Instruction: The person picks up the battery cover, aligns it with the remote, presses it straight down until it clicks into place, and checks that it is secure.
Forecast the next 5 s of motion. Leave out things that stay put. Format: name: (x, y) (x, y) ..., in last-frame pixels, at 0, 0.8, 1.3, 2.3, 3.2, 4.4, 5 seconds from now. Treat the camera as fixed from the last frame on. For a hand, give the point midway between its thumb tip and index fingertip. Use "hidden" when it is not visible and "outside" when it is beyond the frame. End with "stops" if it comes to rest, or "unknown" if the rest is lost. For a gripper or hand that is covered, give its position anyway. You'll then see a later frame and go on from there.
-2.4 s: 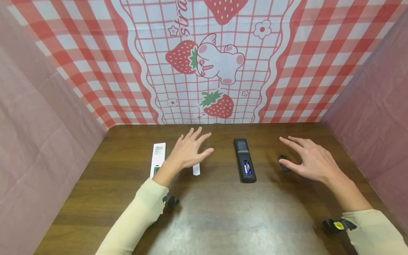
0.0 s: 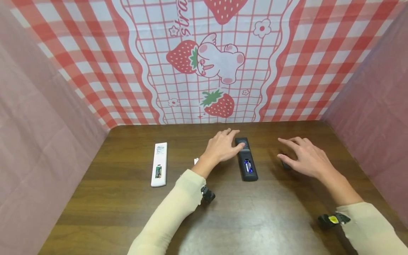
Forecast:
right hand: (281, 148) (283, 150) (284, 153) (285, 156) (284, 158) (286, 156) (289, 154)

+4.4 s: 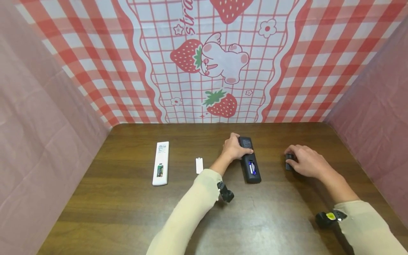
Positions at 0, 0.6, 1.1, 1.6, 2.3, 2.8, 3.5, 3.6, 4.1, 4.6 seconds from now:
black remote control: (250, 159) (251, 161) (252, 160) (253, 161) (254, 160) (253, 155) (250, 153) (249, 153) (247, 151) (244, 150)
black battery cover: (289, 161) (290, 162) (290, 161) (290, 160) (290, 159) (290, 156) (286, 152) (286, 152) (283, 152) (278, 152)
left hand: (248, 143) (250, 144) (251, 144) (252, 144) (252, 142) (252, 139) (249, 137) (249, 137) (246, 135) (242, 134)
right hand: (288, 157) (291, 155) (292, 155) (293, 154) (293, 152) (292, 147) (288, 146) (288, 146) (285, 146) (281, 146)

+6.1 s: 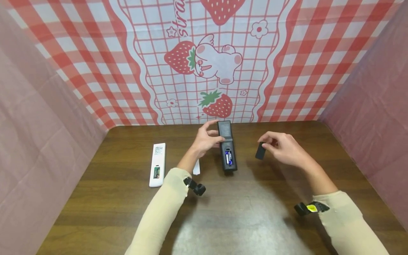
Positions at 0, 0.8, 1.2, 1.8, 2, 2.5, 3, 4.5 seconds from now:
black battery cover: (261, 151) (255, 150) (252, 151) (247, 151) (245, 151) (243, 152) (240, 152) (230, 155)
right hand: (264, 145) (259, 144) (255, 144) (250, 144) (248, 144) (245, 144) (242, 144) (233, 146)

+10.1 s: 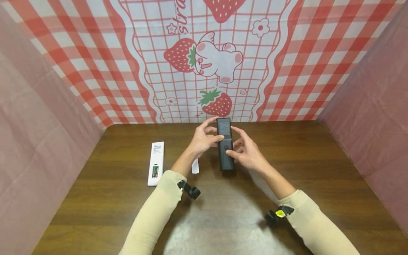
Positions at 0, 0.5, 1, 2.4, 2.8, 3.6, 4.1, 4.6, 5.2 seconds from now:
black remote control: (226, 144) (226, 143) (228, 144) (233, 153) (233, 157) (233, 160) stops
black battery cover: (227, 157) (228, 156) (229, 158) (233, 167) (235, 170) stops
left hand: (224, 127) (224, 126) (226, 128) (230, 137) (231, 141) (231, 144) (231, 145) stops
right hand: (233, 139) (233, 138) (235, 139) (238, 149) (239, 151) (239, 154) stops

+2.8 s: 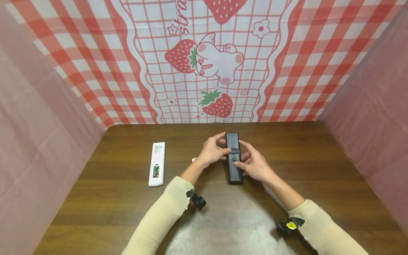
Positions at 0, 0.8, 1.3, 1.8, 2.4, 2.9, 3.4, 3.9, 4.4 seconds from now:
left hand: (231, 141) (232, 144) (232, 146) (232, 146) (232, 149) (232, 149) (229, 145) (225, 141) (221, 138)

